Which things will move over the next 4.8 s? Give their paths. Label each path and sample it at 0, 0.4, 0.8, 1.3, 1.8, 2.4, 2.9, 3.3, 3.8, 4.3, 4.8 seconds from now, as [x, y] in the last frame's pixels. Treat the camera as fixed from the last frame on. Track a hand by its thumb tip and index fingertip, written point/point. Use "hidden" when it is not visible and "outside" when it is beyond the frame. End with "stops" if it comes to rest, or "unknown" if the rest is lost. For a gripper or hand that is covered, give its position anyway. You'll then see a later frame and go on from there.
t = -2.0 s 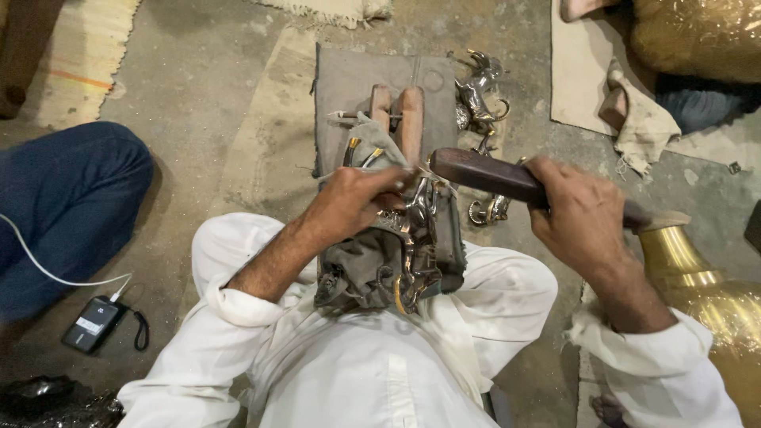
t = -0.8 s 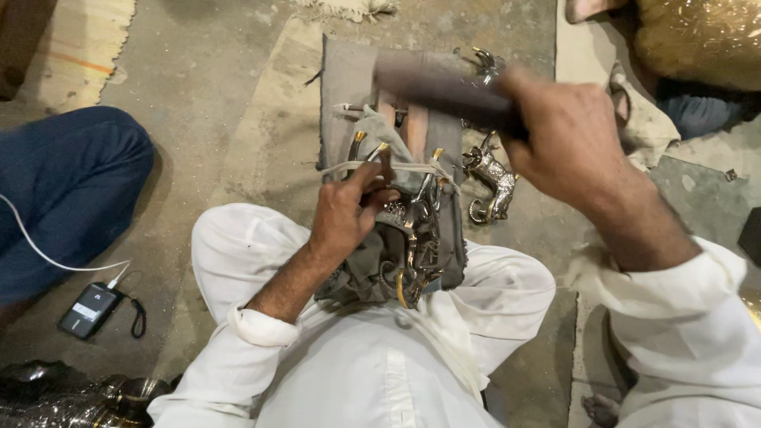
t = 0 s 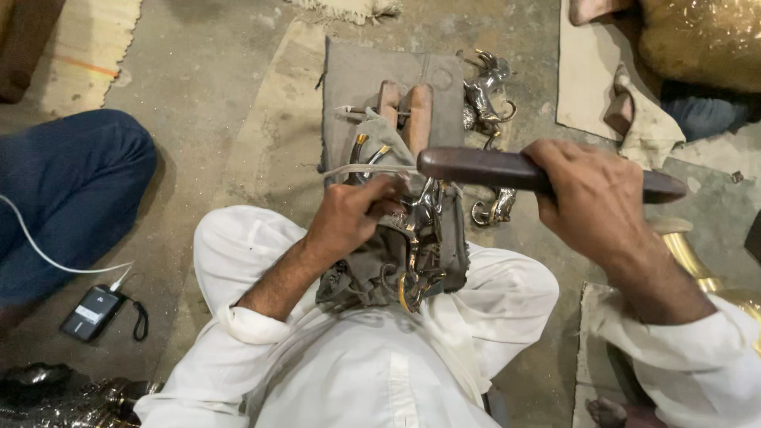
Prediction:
dark wooden mallet stick: [551, 175] [557, 153] [565, 177] [516, 212] [538, 210] [546, 217] [516, 149] [512, 137] [511, 137] [525, 134] [547, 164]
small metal chisel: [395, 190] [399, 192] [384, 164] [405, 190] [413, 195] [392, 184] [388, 180] [358, 194] [358, 206] [388, 188] [407, 198]
left hand: [394, 203]/[400, 181] [400, 203]/[400, 182] [394, 187]/[389, 166] [400, 206]/[409, 179] [394, 208]/[418, 186] [398, 200]/[402, 173] [385, 197]/[387, 171] [378, 198]/[370, 184] [385, 200]/[368, 194] [386, 201]/[386, 176] [391, 211]/[411, 183]
right hand: [544, 182]/[535, 154] [541, 165]/[552, 139] [547, 197]/[566, 176] [504, 232]/[519, 201] [534, 216]/[530, 184] [536, 225]/[529, 194] [506, 158]/[495, 134] [491, 147]/[475, 122] [481, 142]/[463, 123] [523, 137]/[509, 119] [545, 175]/[553, 152]

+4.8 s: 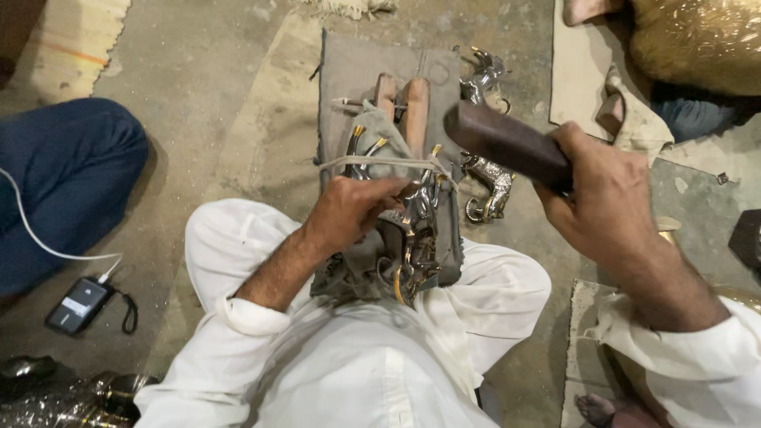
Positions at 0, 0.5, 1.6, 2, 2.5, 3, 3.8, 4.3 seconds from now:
dark wooden mallet stick: [541, 160] [550, 187] [480, 115] [446, 132] [495, 190] [548, 214] [534, 221] [451, 254]
small metal chisel: [402, 194] [384, 187] [346, 200] [345, 200] [334, 169] [403, 198] [407, 204] [296, 176]
left hand: [386, 207]/[406, 178] [385, 201]/[391, 173] [375, 197]/[365, 193] [379, 204]/[368, 200] [360, 189]/[352, 168] [398, 213]/[408, 189] [392, 214]/[413, 191] [318, 202]/[312, 179]
right hand: [538, 171]/[546, 149] [539, 197]/[551, 173] [424, 127]/[423, 105] [426, 128]/[397, 93] [477, 219]/[477, 185] [513, 218]/[540, 201] [533, 231]/[541, 203] [430, 262]/[435, 254]

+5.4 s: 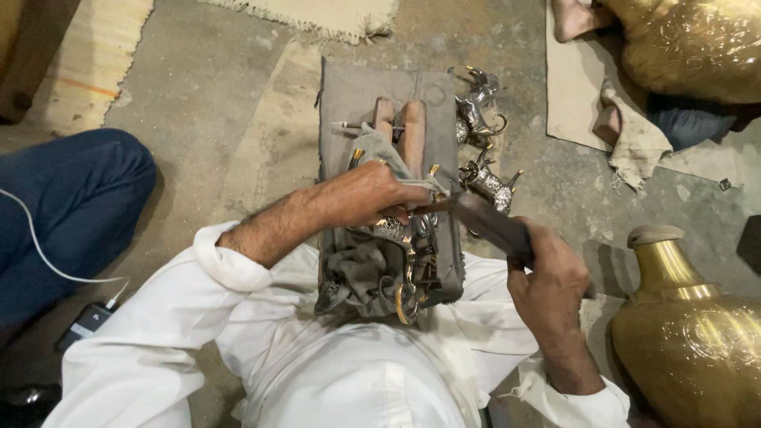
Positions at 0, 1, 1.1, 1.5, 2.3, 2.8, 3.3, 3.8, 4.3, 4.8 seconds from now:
dark wooden mallet stick: [521, 244] [473, 265] [458, 283] [448, 290] [513, 207] [527, 163] [529, 168] [546, 224] [588, 199] [541, 184]
small metal chisel: [426, 208] [342, 166] [320, 169] [338, 166] [400, 182] [394, 173] [397, 183] [411, 206] [408, 198] [402, 188]
left hand: [401, 218]/[427, 202] [356, 196]/[353, 177] [339, 198]/[335, 179] [352, 201]/[351, 177] [393, 202]/[393, 181] [394, 202]/[388, 178] [397, 209]/[393, 184] [390, 220]/[414, 201] [397, 216]/[403, 195] [399, 213]/[396, 189]
right hand: [518, 252]/[524, 221] [450, 281]/[458, 261] [439, 289]/[443, 276] [432, 284]/[429, 278] [505, 213]/[519, 190] [515, 164]/[505, 129] [518, 184]/[533, 152] [544, 237]/[542, 210] [549, 215]/[576, 196] [538, 194]/[546, 169]

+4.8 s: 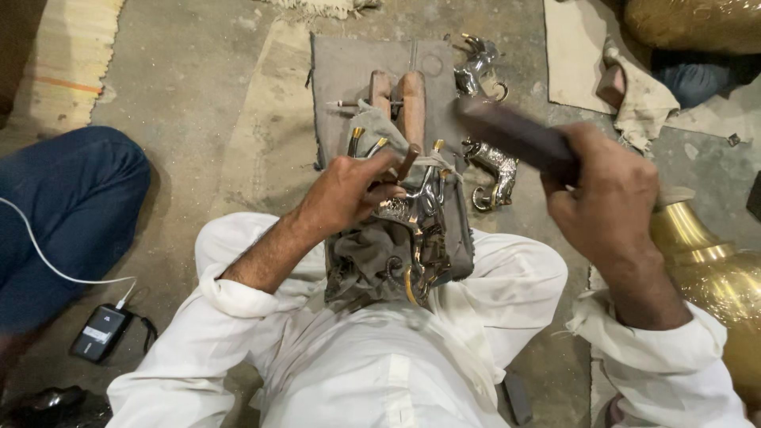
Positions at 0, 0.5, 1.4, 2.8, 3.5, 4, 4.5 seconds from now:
dark wooden mallet stick: [549, 152] [550, 196] [539, 208] [484, 204] [535, 180] [542, 204] [568, 187]
small metal chisel: [404, 168] [412, 188] [397, 189] [374, 198] [418, 184] [429, 187] [430, 184]
left hand: [403, 194]/[399, 169] [396, 201]/[407, 181] [387, 204]/[402, 182] [392, 200]/[378, 189] [412, 201]/[418, 177] [418, 209]/[425, 180] [417, 207]/[427, 178]
right hand: [546, 163]/[555, 136] [541, 195]/[550, 169] [539, 223]/[535, 191] [474, 220]/[490, 188] [537, 192]/[526, 154] [541, 212]/[542, 185] [543, 202]/[563, 185]

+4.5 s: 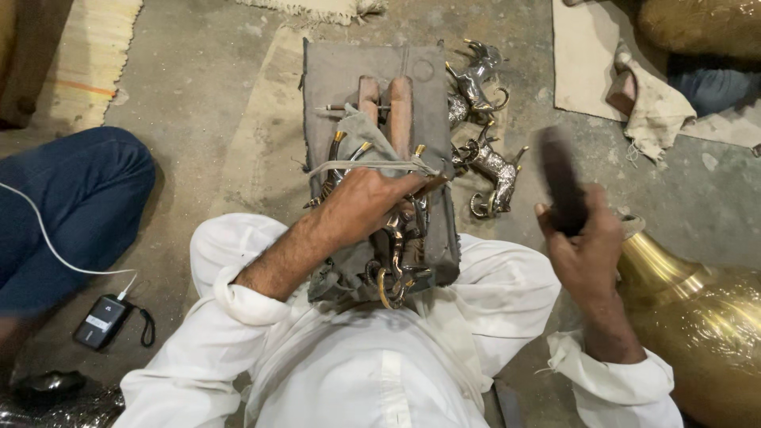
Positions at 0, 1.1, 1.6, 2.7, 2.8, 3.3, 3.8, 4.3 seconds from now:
dark wooden mallet stick: [567, 196] [540, 149] [549, 186] [535, 204] [542, 206] [517, 158] [541, 144] [560, 152]
small metal chisel: [424, 189] [397, 180] [426, 192] [415, 188] [393, 174] [386, 190] [408, 171] [425, 176]
left hand: [412, 212]/[422, 183] [394, 198]/[393, 175] [410, 214]/[413, 190] [409, 204]/[408, 181] [401, 192]/[392, 171] [392, 199]/[379, 178] [406, 194]/[401, 166] [418, 203]/[416, 172]
right hand: [542, 210]/[562, 193] [531, 159]/[520, 130] [536, 209]/[543, 184] [536, 221]/[531, 193] [538, 221]/[533, 192] [508, 154]/[499, 127] [539, 167]/[531, 135] [533, 198]/[543, 173]

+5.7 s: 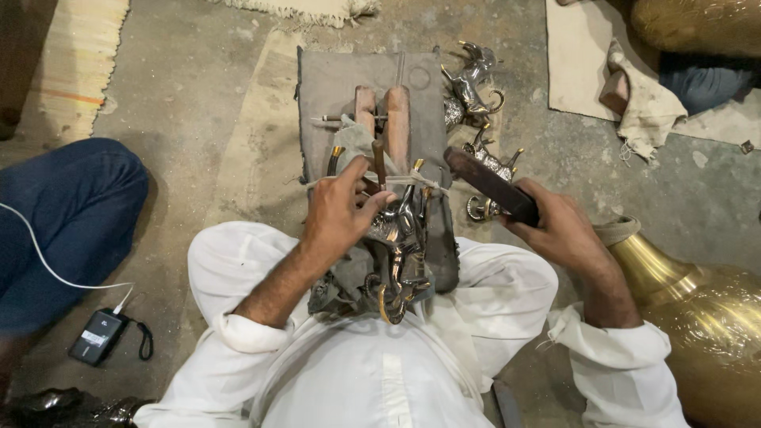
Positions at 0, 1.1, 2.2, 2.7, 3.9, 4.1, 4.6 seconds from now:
dark wooden mallet stick: [517, 203] [540, 192] [523, 167] [505, 164] [540, 175] [540, 189] [534, 190]
small metal chisel: [380, 166] [388, 176] [414, 170] [387, 170] [424, 181] [427, 179] [426, 174]
left hand: [396, 191]/[376, 161] [405, 191]/[398, 161] [407, 200]/[405, 160] [396, 195]/[378, 169] [415, 210]/[416, 177] [414, 207]/[416, 174] [412, 202]/[417, 167]
right hand: [507, 223]/[513, 198] [523, 197]/[507, 171] [521, 180]/[520, 153] [506, 183]/[505, 155] [535, 189]/[537, 161] [534, 204]/[534, 176] [525, 206]/[527, 175]

